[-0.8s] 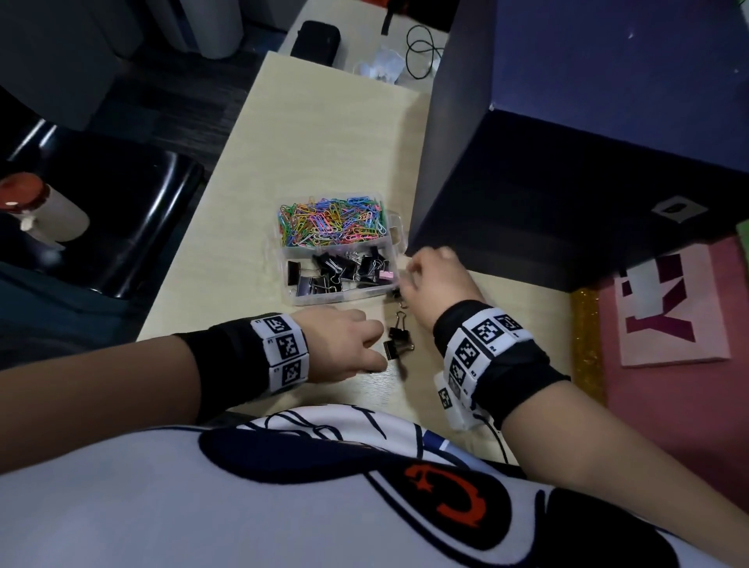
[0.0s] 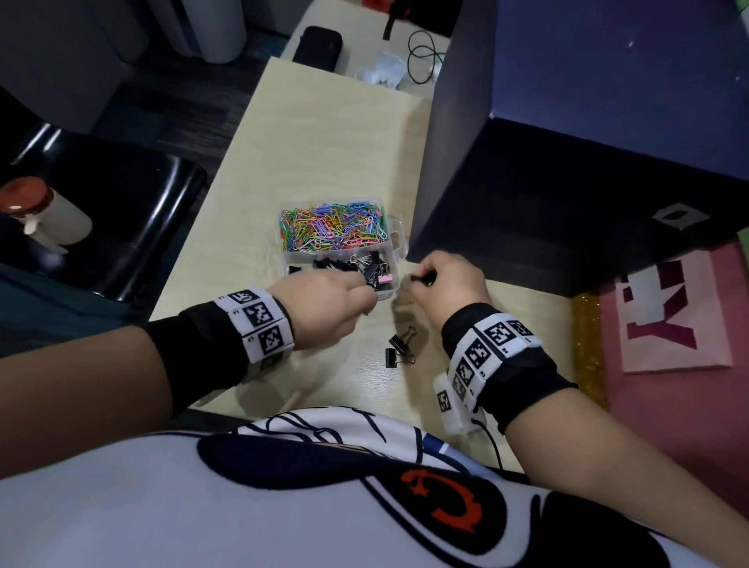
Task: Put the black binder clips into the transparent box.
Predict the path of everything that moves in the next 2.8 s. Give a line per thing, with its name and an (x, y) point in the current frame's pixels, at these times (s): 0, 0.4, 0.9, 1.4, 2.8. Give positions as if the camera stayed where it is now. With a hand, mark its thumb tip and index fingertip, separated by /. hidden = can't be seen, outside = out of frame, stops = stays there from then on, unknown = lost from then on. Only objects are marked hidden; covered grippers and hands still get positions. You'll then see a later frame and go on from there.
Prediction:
transparent plastic box of clips: (337, 251) (342, 254) (344, 261) (357, 303) (374, 312)
left hand: (360, 312)/(361, 307) (320, 250)/(323, 226) (320, 225)/(305, 200) (317, 258)/(303, 267) (331, 286)/(314, 315)
right hand: (414, 279)/(415, 275) (381, 357)/(411, 316) (419, 338)/(412, 319) (431, 301)/(445, 294) (436, 311)/(453, 310)

